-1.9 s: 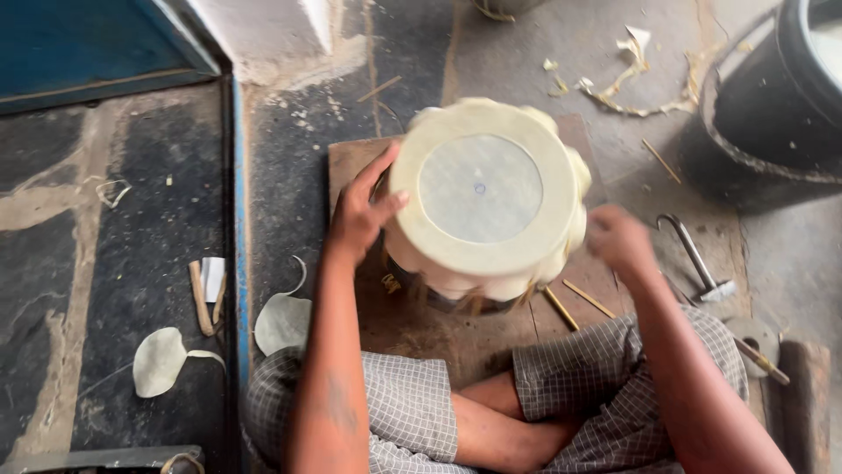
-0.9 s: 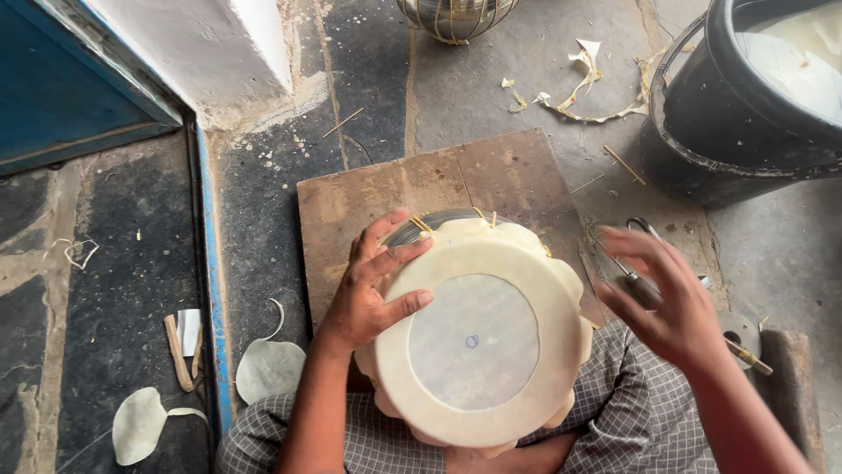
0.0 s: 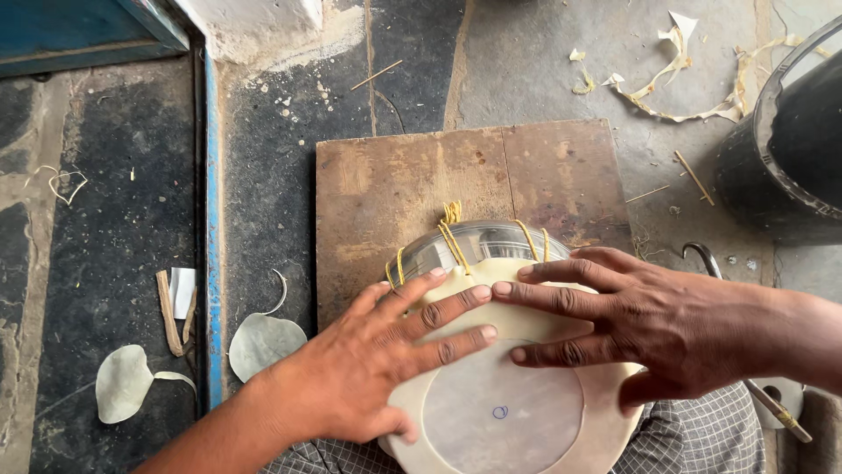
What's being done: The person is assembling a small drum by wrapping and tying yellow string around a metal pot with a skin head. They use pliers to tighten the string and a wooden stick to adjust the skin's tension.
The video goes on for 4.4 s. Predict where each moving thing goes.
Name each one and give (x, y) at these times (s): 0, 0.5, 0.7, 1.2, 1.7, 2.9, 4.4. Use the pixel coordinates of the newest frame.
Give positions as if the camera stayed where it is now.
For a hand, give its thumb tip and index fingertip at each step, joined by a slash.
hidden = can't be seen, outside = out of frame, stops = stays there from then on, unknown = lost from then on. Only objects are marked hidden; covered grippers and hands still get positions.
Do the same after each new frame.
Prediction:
small metal drum with cream skin head: (500, 375) (505, 365) (507, 358) (516, 310) (495, 312) stops
left hand: (410, 440)/(491, 335) (374, 448)/(498, 343) (400, 445)/(504, 340) (391, 381)/(493, 243) (393, 333)/(371, 267) (518, 405)/(441, 338) (525, 416)/(441, 348)
right hand: (619, 426)/(517, 373) (650, 439)/(506, 358) (652, 436)/(512, 353) (653, 306)/(515, 233) (618, 293)/(626, 202) (523, 405)/(588, 324) (588, 472)/(615, 463)

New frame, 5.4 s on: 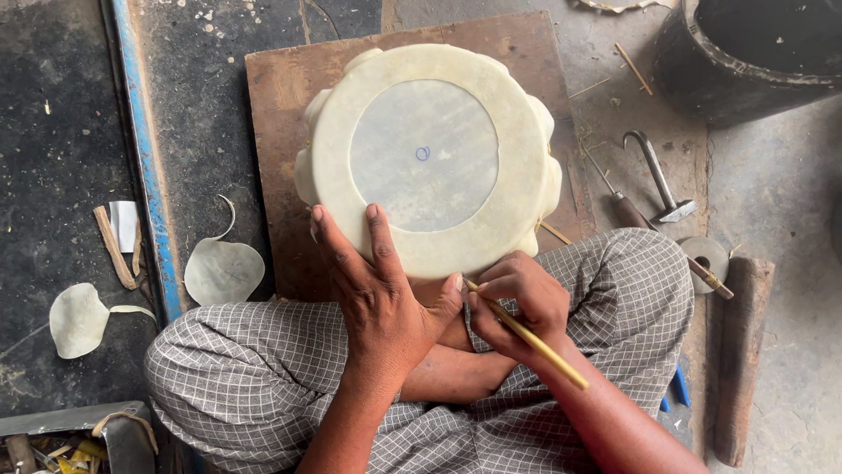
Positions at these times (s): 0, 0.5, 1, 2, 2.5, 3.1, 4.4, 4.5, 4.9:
small metal drum with cream skin head: (426, 165) (428, 146) (430, 157) (425, 161) (411, 164) (411, 159) (409, 159) (414, 157) (425, 157)
yellow pen-like pointed stick: (528, 336) (536, 278) (543, 232) hidden hidden hidden (635, 290) (575, 318) (532, 327)
left hand: (462, 277)/(370, 208) (374, 252)/(344, 130) (337, 224)/(327, 109) (329, 219)/(297, 178) (316, 227)/(283, 189) (442, 267)/(329, 176) (429, 273)/(341, 186) (437, 272)/(344, 190) (452, 272)/(349, 183)
right hand: (478, 290)/(492, 289) (540, 208)/(553, 199) (564, 151)/(575, 125) (459, 249)/(508, 177) (512, 191)/(564, 109) (449, 272)/(485, 150) (541, 266)/(554, 258) (497, 292)/(512, 277) (472, 286)/(486, 274)

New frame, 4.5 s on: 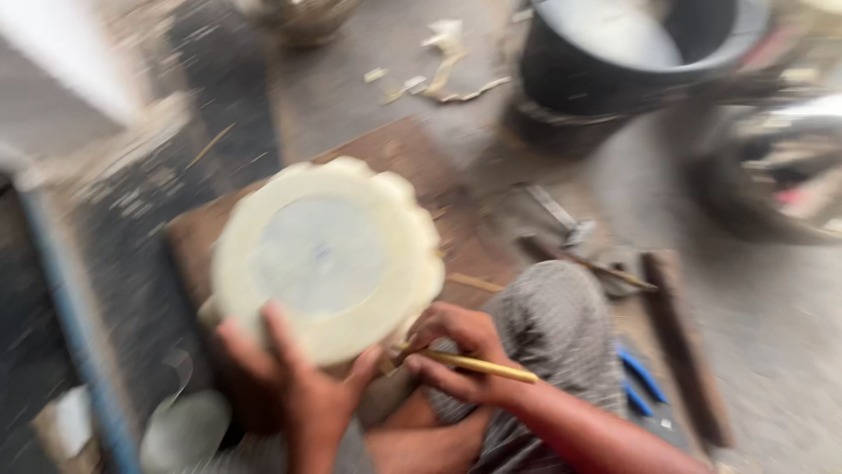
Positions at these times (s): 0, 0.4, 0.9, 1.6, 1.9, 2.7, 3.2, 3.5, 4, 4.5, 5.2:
yellow pen-like pointed stick: (471, 363) (444, 382) (445, 380) (468, 335) (459, 345) (454, 349) (457, 346) (474, 321) (472, 299) (477, 293) (439, 364)
left hand: (377, 354)/(267, 310) (385, 350)/(267, 305) (388, 351)/(271, 306) (329, 369)/(238, 283) (329, 376)/(237, 286) (330, 378)/(238, 288) (329, 378)/(238, 288) (327, 378)/(236, 288) (328, 377)/(236, 287) (327, 375)/(235, 286) (351, 360)/(244, 297)
right hand: (417, 359)/(427, 341) (402, 358)/(408, 345) (401, 357)/(409, 350) (418, 323)/(429, 311) (408, 332)/(419, 321) (402, 335)/(416, 325) (402, 333)/(415, 326) (417, 312)/(427, 307) (425, 291)/(434, 282) (425, 291)/(436, 286) (390, 340)/(402, 332)

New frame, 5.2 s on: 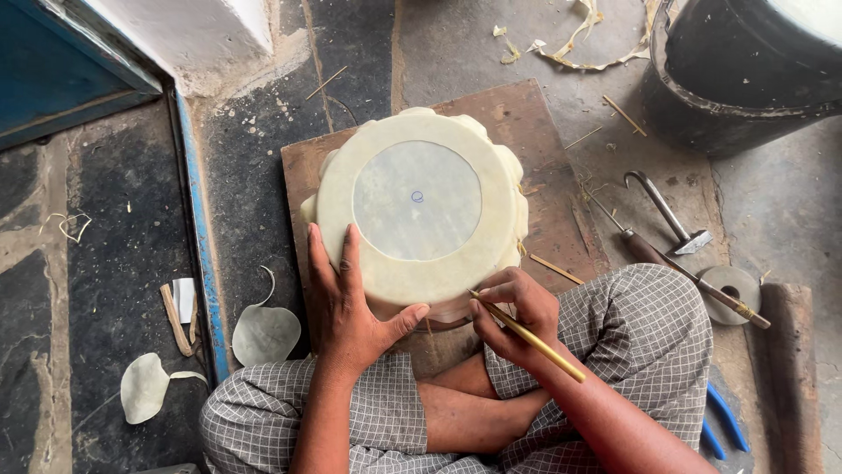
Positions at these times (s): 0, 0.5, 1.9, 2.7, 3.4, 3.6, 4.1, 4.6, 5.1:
yellow pen-like pointed stick: (529, 336) (568, 277) (549, 309) (554, 306) (574, 270) (578, 267) (540, 329) (540, 324) (579, 171)
left hand: (430, 312)/(348, 227) (450, 304)/(357, 234) (437, 318)/(341, 235) (438, 316)/(341, 236) (438, 316)/(343, 235) (438, 316)/(344, 236) (459, 307)/(359, 244) (461, 311)/(361, 247) (446, 309)/(399, 267)
right hand: (473, 303)/(487, 298) (506, 266)/(517, 259) (492, 282)/(504, 276) (491, 279)/(504, 278) (515, 251)/(526, 247) (518, 252)/(529, 248) (482, 297)/(497, 289) (480, 294)/(492, 288) (540, 206)/(553, 212)

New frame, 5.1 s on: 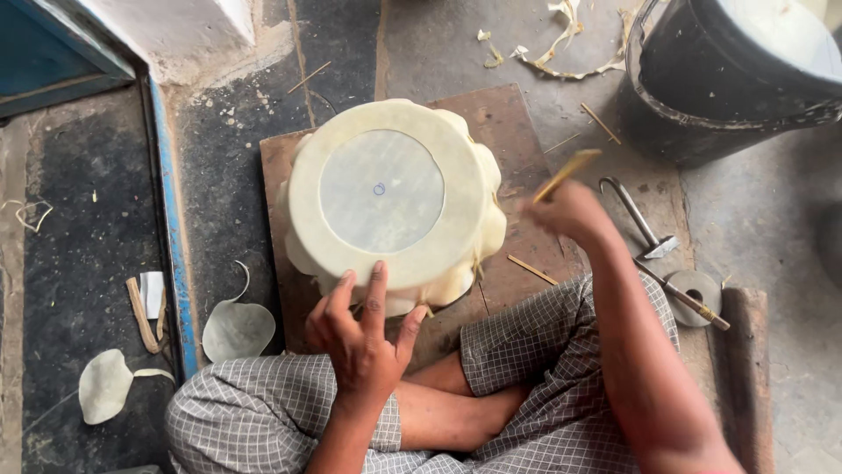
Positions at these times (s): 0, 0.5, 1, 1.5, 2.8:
small metal drum with cream skin head: (388, 205) (406, 204) (396, 214) (408, 223) (399, 228)
yellow pen-like pointed stick: (558, 180) (532, 253) hidden hidden hidden
left hand: (427, 313)/(380, 270) (436, 296)/(408, 267) (467, 295)/(440, 271) (461, 324)/(446, 303) (428, 319)/(330, 228)
right hand: (520, 213)/(532, 220) (539, 224)/(547, 213) (492, 270)/(529, 211) (492, 226)/(521, 179) (442, 315)/(468, 209)

